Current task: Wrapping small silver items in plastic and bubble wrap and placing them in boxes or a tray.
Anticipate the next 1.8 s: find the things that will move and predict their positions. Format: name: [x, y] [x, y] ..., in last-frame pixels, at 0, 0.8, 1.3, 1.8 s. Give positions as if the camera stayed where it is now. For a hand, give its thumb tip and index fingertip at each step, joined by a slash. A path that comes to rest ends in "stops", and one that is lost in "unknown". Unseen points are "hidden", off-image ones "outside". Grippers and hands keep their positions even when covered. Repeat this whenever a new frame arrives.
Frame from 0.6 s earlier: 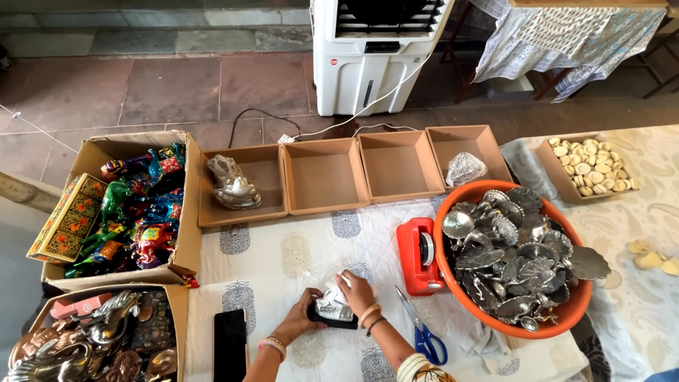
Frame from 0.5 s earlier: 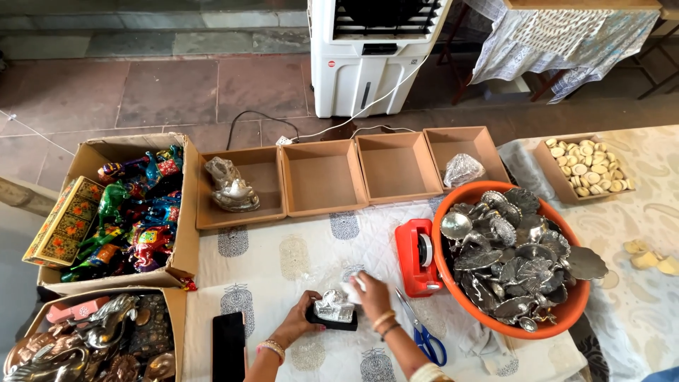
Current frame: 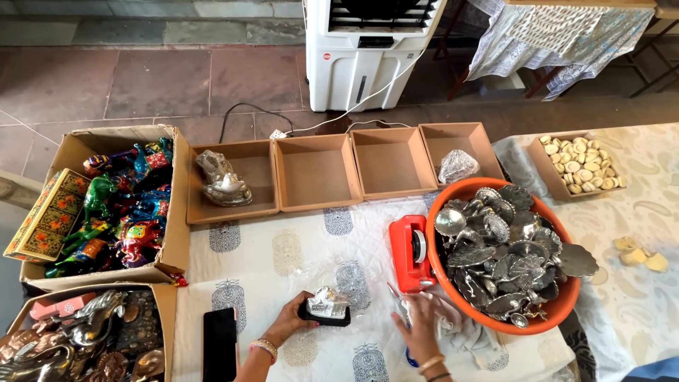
silver figurine on black base: [326, 308] [352, 301] [316, 301] [318, 300]
left hand: [318, 328]/[317, 302] [322, 332]/[313, 300] [307, 305]/[303, 294] [310, 299]/[307, 288]
right hand: [392, 314]/[404, 296] [350, 301]/[357, 292] [305, 331]/[314, 312] [318, 330]/[331, 273]

